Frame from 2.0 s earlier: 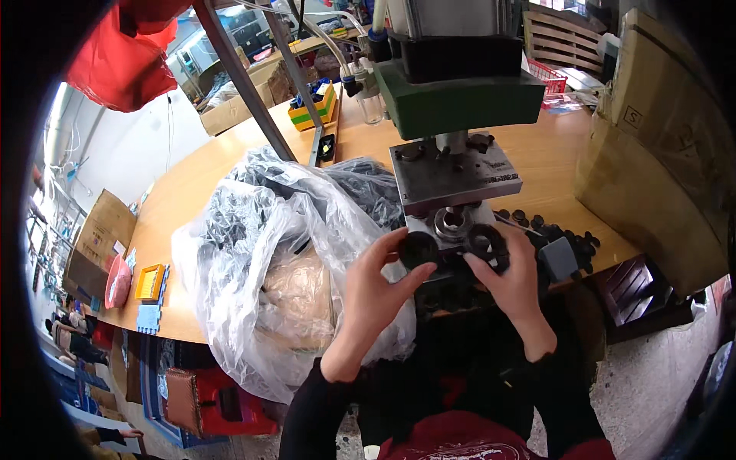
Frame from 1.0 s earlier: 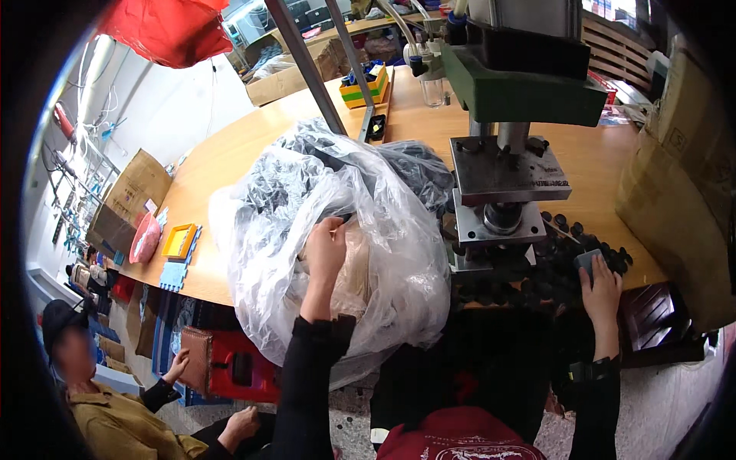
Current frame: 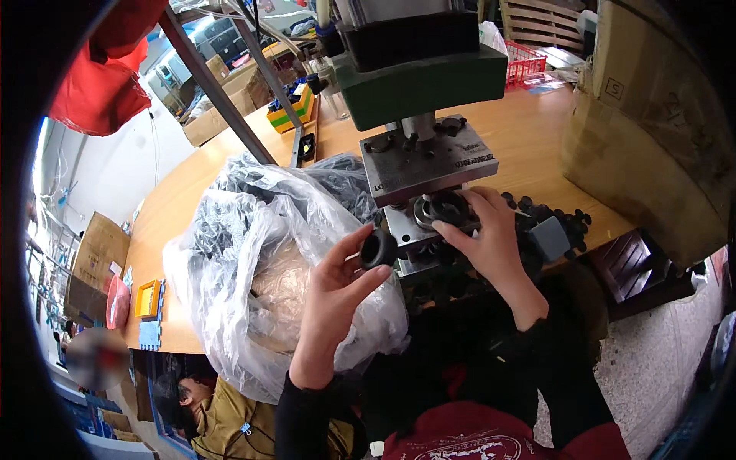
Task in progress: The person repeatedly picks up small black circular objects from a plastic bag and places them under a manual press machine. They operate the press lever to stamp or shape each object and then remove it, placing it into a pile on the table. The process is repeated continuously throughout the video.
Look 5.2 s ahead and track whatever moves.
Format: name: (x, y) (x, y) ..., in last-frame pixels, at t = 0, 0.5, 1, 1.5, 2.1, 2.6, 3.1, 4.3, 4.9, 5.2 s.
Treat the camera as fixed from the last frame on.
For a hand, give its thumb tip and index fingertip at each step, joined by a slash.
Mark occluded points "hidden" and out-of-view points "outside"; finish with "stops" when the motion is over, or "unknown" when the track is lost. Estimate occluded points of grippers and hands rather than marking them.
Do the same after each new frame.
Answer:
black round cap: (450, 208) (597, 310) hidden hidden hidden hidden hidden hidden hidden hidden
black round cap: (377, 248) (432, 208) (431, 212) (431, 212) (431, 212) (415, 203) (571, 297) hidden hidden hidden
black round cap: hidden hidden hidden hidden hidden hidden (327, 288) (430, 212) (438, 207) (436, 211)
left hand: (388, 272)/(369, 229) (445, 218)/(426, 187) (427, 240)/(401, 214) (273, 252)/(272, 244) (277, 242)/(279, 237) (267, 246)/(260, 237) (334, 313)/(323, 263) (438, 227)/(412, 201) (447, 222)/(422, 195) (312, 263)/(300, 254)
right hand: (443, 225)/(463, 194) (589, 311)/(604, 299) (555, 263)/(571, 236) (543, 241)/(548, 223) (520, 261)/(526, 233) (400, 215)/(424, 193) (561, 299)/(582, 283) (568, 300)/(579, 281) (546, 240)/(551, 224) (541, 238)/(548, 223)

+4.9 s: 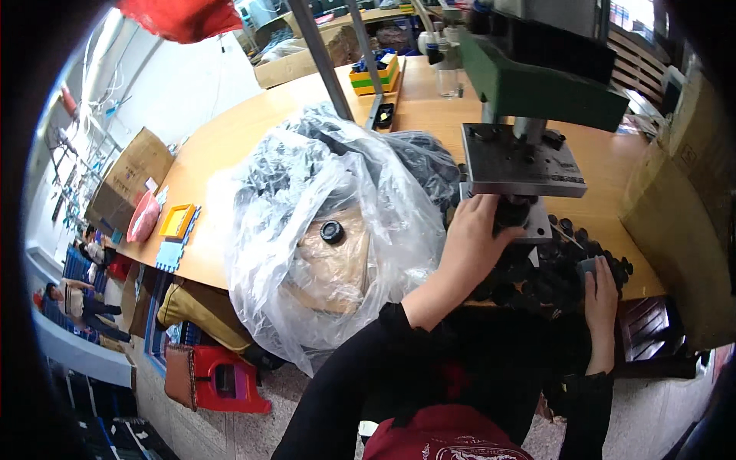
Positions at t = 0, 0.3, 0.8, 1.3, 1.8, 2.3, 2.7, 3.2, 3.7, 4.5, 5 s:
black round cap: (512, 210) (509, 214) (509, 214) (517, 223) (605, 323) hidden hidden hidden hidden hidden hidden
black round cap: (332, 232) (341, 238) (355, 249) (472, 224) (495, 211) (503, 217) (503, 217) (525, 224) hidden hidden hidden
black round cap: hidden hidden hidden hidden hidden hidden hidden (411, 257) (489, 212) (497, 218) (490, 206)
black round cap: hidden hidden hidden hidden hidden hidden hidden (339, 221) (339, 221) (321, 224) (357, 233)
left hand: (515, 228)/(499, 195) (366, 229)/(355, 217) (363, 259)/(353, 228) (481, 245)/(468, 202) (512, 224)/(496, 195) (345, 214)/(342, 215) (350, 202)/(347, 195) (418, 277)/(414, 221) (506, 222)/(498, 192) (337, 228)/(325, 211) (351, 248)/(344, 217)
right hand: (589, 275)/(597, 261) (584, 272)/(594, 260) (537, 254)/(559, 227) (513, 237)/(536, 212) (600, 326)/(618, 309) (581, 277)/(590, 262) (569, 274)/(580, 249) (517, 233)/(542, 208) (596, 357)/(620, 342) (582, 277)/(593, 258) (484, 213)/(513, 191)

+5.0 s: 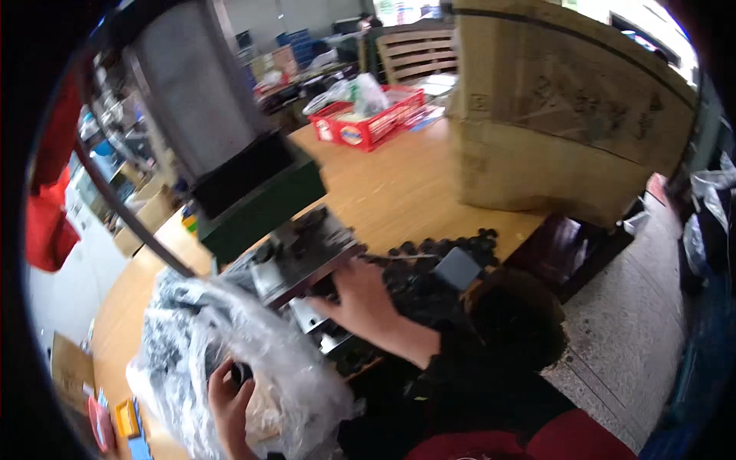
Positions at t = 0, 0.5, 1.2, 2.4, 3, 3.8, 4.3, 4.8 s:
black round cap: (325, 285) (416, 305) hidden hidden hidden hidden hidden hidden
black round cap: (239, 374) (291, 318) (316, 298) (323, 295) (323, 295) (330, 288) hidden hidden
black round cap: hidden hidden hidden hidden hidden (292, 391) (324, 291) (325, 291)
left hand: (246, 386)/(226, 365) (296, 329)/(280, 310) (334, 297)/(313, 280) (245, 375)/(240, 370) (231, 359)/(222, 353) (305, 403)/(286, 383) (338, 297)/(316, 276) (321, 319)/(299, 309)
right hand: (308, 305)/(318, 272) (420, 319)/(434, 285) (498, 317)/(509, 290) (451, 277)/(455, 257) (469, 300)/(472, 276) (319, 295)/(328, 270) (508, 325)/(519, 297) (445, 280)/(449, 256)

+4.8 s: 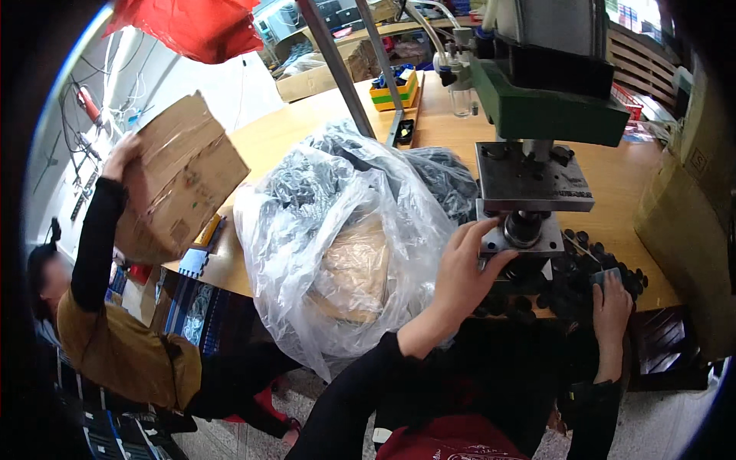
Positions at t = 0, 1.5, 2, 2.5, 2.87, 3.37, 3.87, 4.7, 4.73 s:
black round cap: (523, 227) (567, 287) hidden hidden hidden hidden hidden hidden hidden
black round cap: hidden (506, 226) (515, 230) (525, 231) (525, 231) (529, 226) (559, 267) hidden hidden
black round cap: hidden hidden hidden hidden hidden (370, 259) (489, 236) (519, 229) (520, 229)
left hand: (502, 249)/(488, 225) (504, 244)/(493, 216) (520, 240)/(504, 211) (352, 224)/(355, 217) (360, 215)/(359, 208) (373, 266)/(369, 242) (492, 256)/(478, 218) (514, 245)/(506, 216) (515, 244)/(507, 215)
right hand: (595, 291)/(609, 274) (555, 295)/(580, 274) (602, 312)/(622, 290) (595, 294)/(606, 276) (598, 299)/(606, 279) (527, 237)/(549, 218) (544, 276)/(570, 250) (607, 308)/(621, 288) (608, 307)/(622, 287)

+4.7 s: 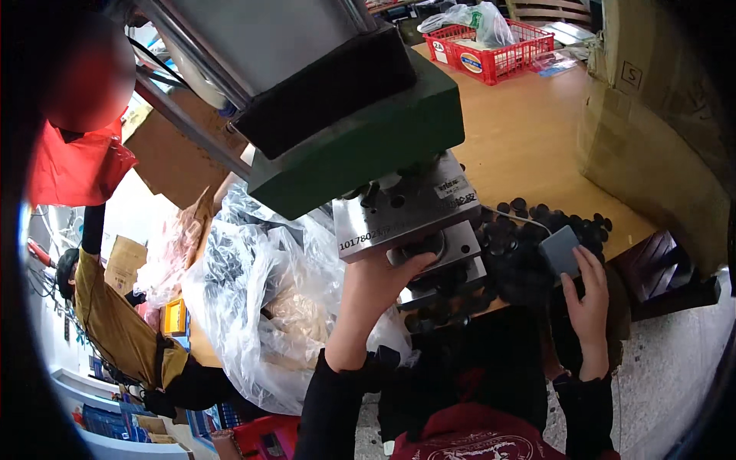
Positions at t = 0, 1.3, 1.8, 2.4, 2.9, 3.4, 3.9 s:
large clear plastic bag of black caps: (282, 301) (282, 301) (295, 298) (278, 302) (265, 321) (280, 300) (298, 291)
left hand: (426, 259)/(410, 230) (260, 316)/(255, 308) (261, 339)/(250, 339) (218, 312)/(214, 292) (253, 324)/(251, 310) (242, 362)/(244, 356) (234, 348)/(238, 343)
right hand: (567, 277)/(577, 250) (558, 270)/(568, 242) (491, 309)/(481, 289) (409, 357)/(395, 338) (314, 357)/(283, 330) (277, 375)/(265, 363) (294, 361)/(281, 347)

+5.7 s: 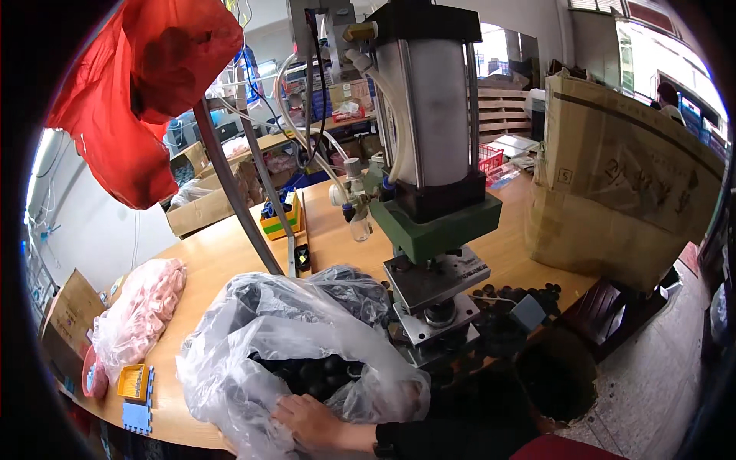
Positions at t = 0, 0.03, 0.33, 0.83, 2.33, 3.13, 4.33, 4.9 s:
black round cap: (439, 310) (439, 310) (439, 310) (439, 310) (430, 311) (563, 365) hidden hidden
black round cap: hidden hidden hidden hidden (407, 394) (427, 348) (444, 312) (444, 312)
large clear plastic bag of black caps: (299, 366) (298, 365) (299, 367) (289, 394) (296, 388) stops
left hand: (216, 407)/(220, 401) (218, 408)/(222, 403) (225, 412)/(226, 406) outside (431, 410)/(392, 368) (439, 363)/(414, 334) (453, 330)/(434, 314) (355, 379)/(331, 370)
right hand: (291, 423)/(274, 410) (293, 425)/(277, 413) (296, 418)/(287, 404) (308, 446)/(282, 424) (423, 320)/(440, 286) (556, 370)/(563, 352) (530, 311)/(534, 294) (521, 325)/(526, 303)

